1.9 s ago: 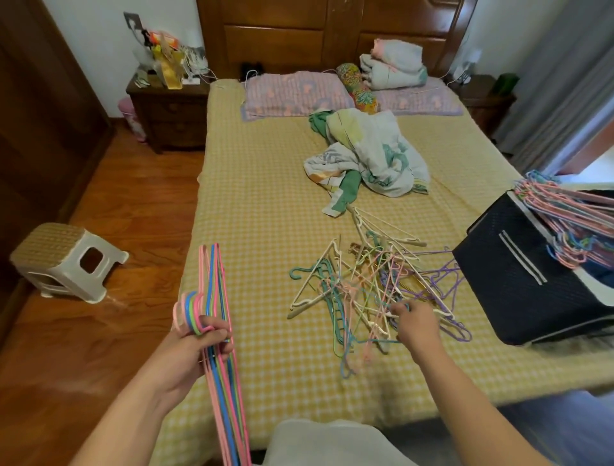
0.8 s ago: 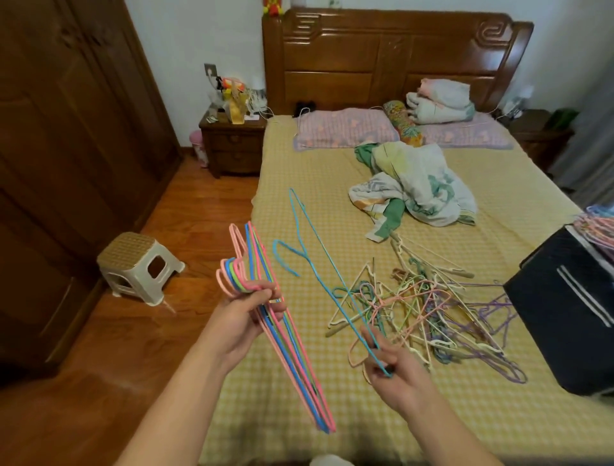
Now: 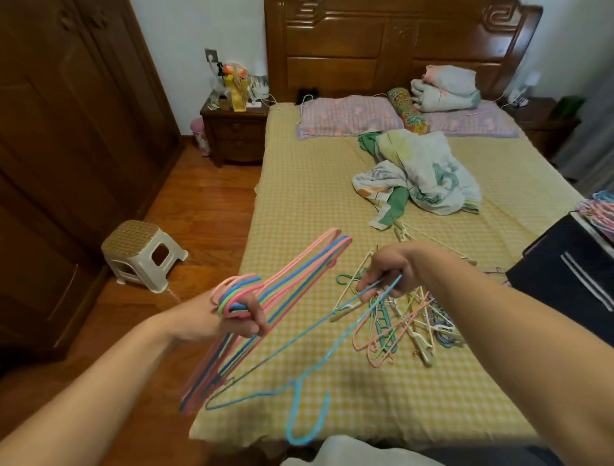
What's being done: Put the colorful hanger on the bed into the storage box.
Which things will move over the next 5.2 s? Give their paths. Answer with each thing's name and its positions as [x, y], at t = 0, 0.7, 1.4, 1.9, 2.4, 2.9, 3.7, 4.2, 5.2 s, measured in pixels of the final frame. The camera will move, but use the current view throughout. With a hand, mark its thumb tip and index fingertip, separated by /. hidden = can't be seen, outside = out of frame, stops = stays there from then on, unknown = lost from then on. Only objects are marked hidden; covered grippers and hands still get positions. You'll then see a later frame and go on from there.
bundle of colorful hangers: [259, 312] [328, 401] [335, 370] [336, 336] [330, 353] [322, 315] [303, 259] [305, 284] [318, 300]
thin blue hanger: [305, 360] [373, 401] [343, 368] [342, 336] hidden hidden hidden hidden hidden
pair of pink hangers: [395, 325] [395, 325] [395, 325] [395, 325] [398, 311] [415, 299] [383, 279] [331, 290] [328, 307]
left hand: [262, 327]/[262, 321] [327, 437]/[349, 414] [360, 385]/[354, 377] [358, 338]/[344, 346] [349, 358]/[338, 366] [332, 313]/[329, 311] [317, 243]/[322, 232] [322, 270]/[334, 252] [339, 288]/[348, 275]
right hand: [371, 281]/[361, 291] [409, 347]/[398, 358] [442, 377]/[439, 383] [391, 307]/[388, 311] [397, 293]/[392, 290] [421, 282]/[417, 280] [395, 246]/[387, 244] [332, 260]/[319, 254] [334, 268]/[333, 245]

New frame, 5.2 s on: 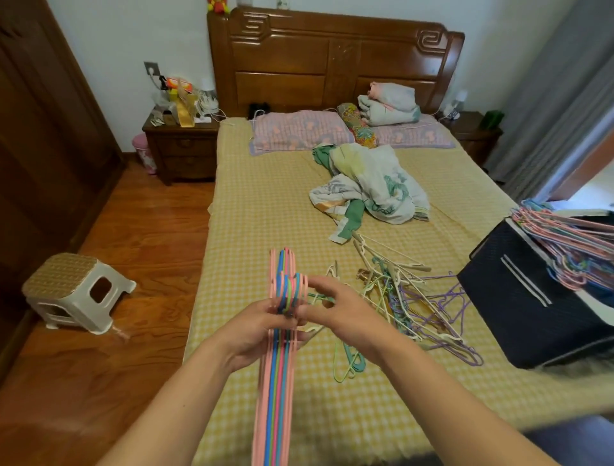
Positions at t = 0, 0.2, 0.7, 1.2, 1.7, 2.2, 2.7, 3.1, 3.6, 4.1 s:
bundle of colorful hangers: [279, 346] [283, 356] [302, 381] [299, 393] [286, 403] [278, 372] [272, 377] [256, 407] [248, 404] [259, 401]
light green hangers: [363, 322] [363, 322] [363, 322] [363, 322] [354, 328] [371, 331] [388, 345] [386, 353] [382, 326] [393, 355]
white hanger with gray shoulders: [324, 293] [324, 293] [324, 293] [324, 293] [324, 293] [347, 327] [355, 326] [345, 355] [333, 330] [370, 344]
left hand: [301, 327]/[310, 311] [305, 351]/[316, 335] [330, 395]/[329, 375] [322, 416]/[315, 404] [312, 418]/[300, 415] [292, 386]/[289, 376] [287, 391]/[287, 378] [273, 419]/[273, 406] [266, 414]/[267, 393] [276, 410]/[275, 394]
right hand: [294, 310]/[291, 283] [268, 340]/[268, 324] [288, 377]/[282, 365] [349, 359]/[342, 361] [360, 339]/[360, 342] [382, 336]/[374, 324] [395, 359]/[384, 349] [399, 375]/[390, 366] [399, 355]/[390, 346] [399, 379]/[402, 368]

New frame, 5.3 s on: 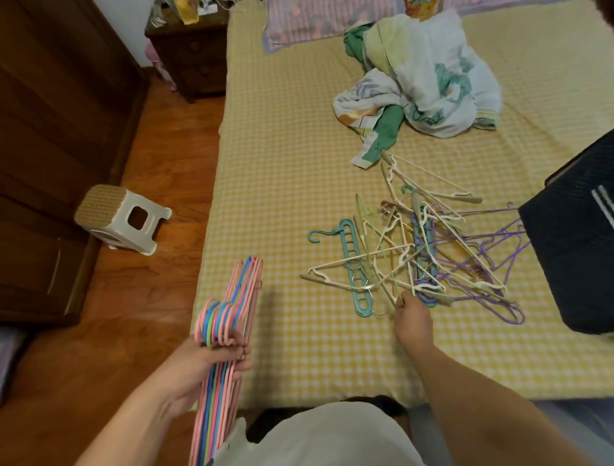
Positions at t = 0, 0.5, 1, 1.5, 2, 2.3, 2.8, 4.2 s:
bundle of colorful hangers: [227, 351] [232, 343] [172, 314] [136, 340] [118, 351] [115, 349] [102, 383] outside
light green hangers: [379, 259] [365, 227] [315, 193] [400, 328] [357, 271] [281, 255] [241, 321] outside
left hand: [245, 359]/[247, 344] [253, 346]/[251, 332] [192, 293]/[184, 281] [164, 334]/[160, 318] [147, 338]/[144, 323] [144, 335]/[142, 317] [128, 358]/[140, 326] outside
right hand: [404, 320]/[401, 315] [389, 287]/[379, 282] [384, 221]/[372, 201] [398, 294]/[395, 301] [377, 253]/[388, 254] [318, 236]/[309, 257] [252, 268]/[244, 281] outside

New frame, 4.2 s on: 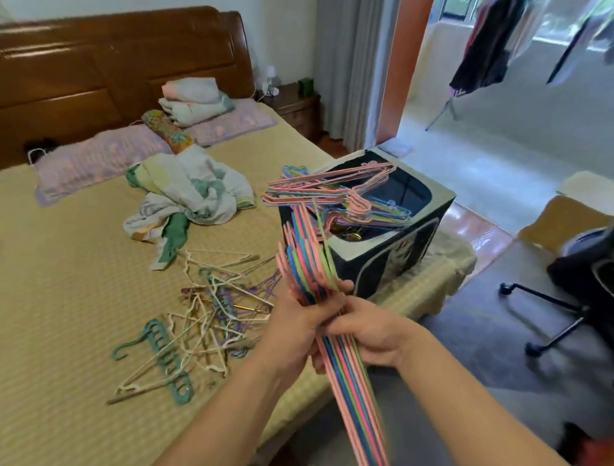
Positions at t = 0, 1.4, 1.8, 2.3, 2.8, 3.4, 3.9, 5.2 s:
bundle of colorful hangers: [328, 317] [350, 191] [324, 197] [329, 199] [330, 194] [332, 203] [332, 202] [333, 192]
left hand: [347, 298]/[344, 287] [314, 189]/[317, 185] [335, 194]/[326, 177] [322, 190]/[311, 185] [317, 191]/[316, 186] [319, 192]/[317, 189] [321, 194]/[321, 190] [309, 206]/[305, 204]
right hand: [312, 332]/[301, 323] [352, 167]/[353, 170] [340, 174]/[339, 174] [338, 182]/[334, 181] [342, 172]/[342, 172] [339, 184]/[342, 183] [337, 184]/[341, 184] [331, 157]/[330, 155]

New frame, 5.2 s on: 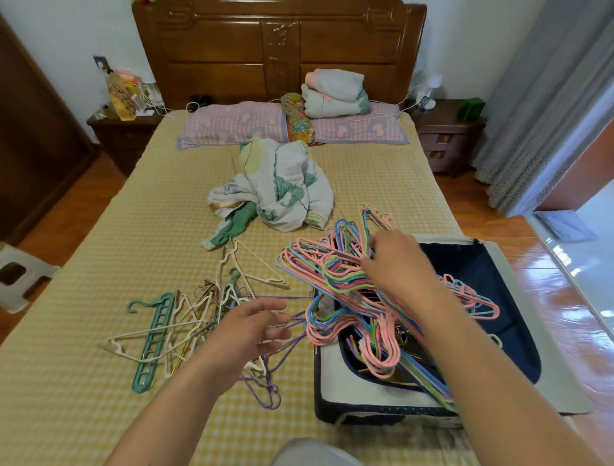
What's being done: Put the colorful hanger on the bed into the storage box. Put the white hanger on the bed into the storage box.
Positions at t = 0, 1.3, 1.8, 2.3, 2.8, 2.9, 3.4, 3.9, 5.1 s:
bundle of colorful hangers: [393, 274] [401, 279] [404, 264] [404, 264] hidden hidden hidden hidden hidden
white hanger with gray shoulders: [155, 341] [155, 341] [155, 341] [155, 341] [155, 341] [155, 341] [157, 346] [78, 346] [84, 362]
white hanger with gray shoulders: [187, 331] [187, 331] [187, 331] [187, 331] [187, 331] [187, 331] [187, 331] [178, 334] [138, 332]
left hand: [282, 320]/[286, 309] [269, 345]/[273, 333] [159, 393]/[170, 385] [60, 406]/[67, 412] [95, 410]/[101, 413] [100, 400]/[110, 399] [129, 370]/[141, 363] [67, 341]/[72, 344] [71, 358]/[74, 361]
right hand: [366, 260]/[372, 253] [324, 268]/[334, 240] [228, 366]/[228, 376] [159, 401]/[152, 412] [180, 404]/[175, 410] [183, 402]/[178, 408] [175, 412]/[172, 414] [151, 383]/[146, 386] [96, 425]/[96, 426]

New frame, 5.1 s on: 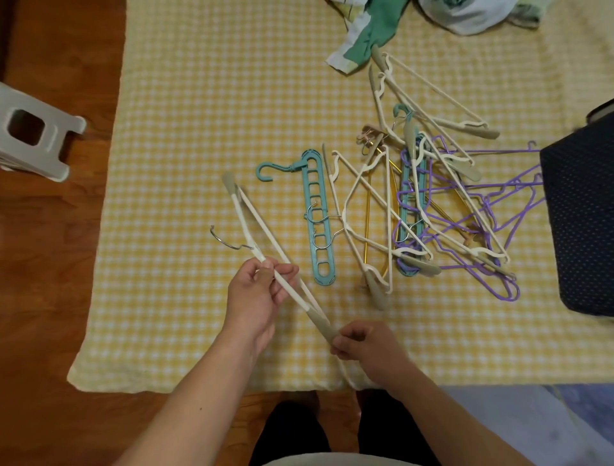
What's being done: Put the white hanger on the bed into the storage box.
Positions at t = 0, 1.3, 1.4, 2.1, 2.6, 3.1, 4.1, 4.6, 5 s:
white hanger with gray shoulders: [278, 264] [264, 291] [271, 291] [291, 288] [277, 287] [277, 292] [293, 298] [282, 304] [273, 300]
white hanger with gray shoulders: [369, 221] [377, 227] [374, 231] [305, 273] [294, 280] [295, 284] [313, 289] [299, 294] [289, 291]
left hand: [268, 263]/[280, 268] [270, 296]/[267, 291] [278, 293]/[274, 288] [301, 273]/[306, 246] [283, 264]/[287, 253] [283, 264]/[286, 255] [295, 272]/[305, 264] [283, 281]/[289, 271] [282, 279]/[286, 269]
right hand: [333, 342]/[333, 344] [379, 294]/[378, 291] [376, 315]/[373, 309] [325, 338]/[314, 334] [356, 332]/[348, 347] [343, 355]/[341, 363] [370, 337]/[365, 332] [401, 265]/[408, 246] [413, 266]/[414, 254]

